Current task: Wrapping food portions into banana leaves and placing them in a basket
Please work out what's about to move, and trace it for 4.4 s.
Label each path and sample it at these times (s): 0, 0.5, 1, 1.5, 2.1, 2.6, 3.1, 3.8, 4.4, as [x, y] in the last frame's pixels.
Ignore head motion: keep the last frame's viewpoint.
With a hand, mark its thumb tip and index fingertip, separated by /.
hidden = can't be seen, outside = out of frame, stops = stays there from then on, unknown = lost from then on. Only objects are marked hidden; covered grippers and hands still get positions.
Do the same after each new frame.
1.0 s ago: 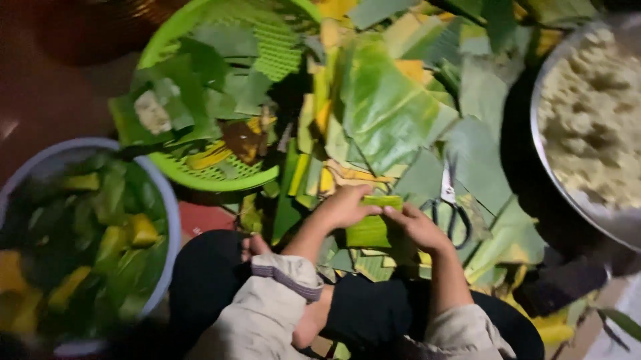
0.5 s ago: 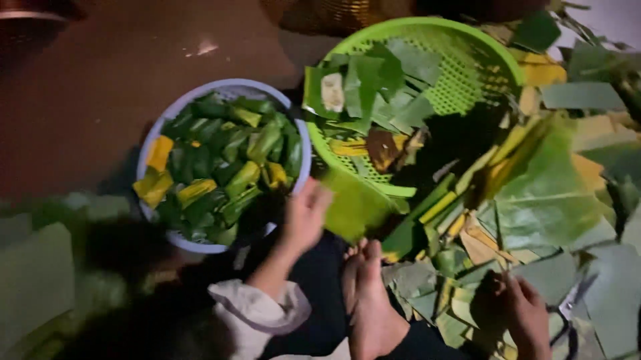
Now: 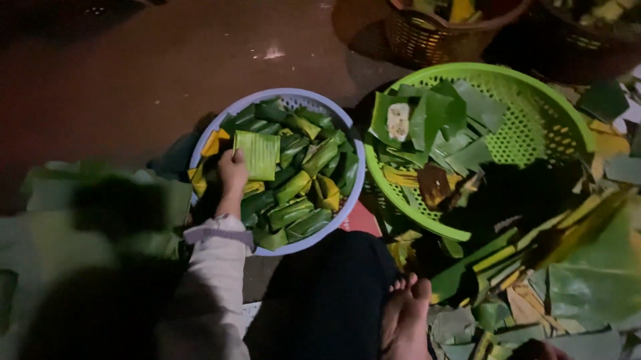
green banana leaf wrapper with white filling: [398, 121] [398, 121] [398, 121] [398, 121] [399, 113] [410, 115] outside outside outside
pale yellow-green banana leaf piece: hidden hidden hidden hidden hidden [557, 254] [557, 254] [621, 260] [532, 334]
left hand: [238, 151]/[241, 159] [274, 162]/[265, 142] [367, 220]/[366, 224] [405, 158]/[405, 163] [389, 115]/[381, 117] [405, 120]/[398, 118] outside [621, 215]/[604, 222] outside
right hand: [412, 281]/[413, 292] [415, 282]/[416, 295] [404, 288]/[411, 295] [413, 297]/[392, 272] [404, 277]/[382, 280] [481, 357]/outside outside outside outside

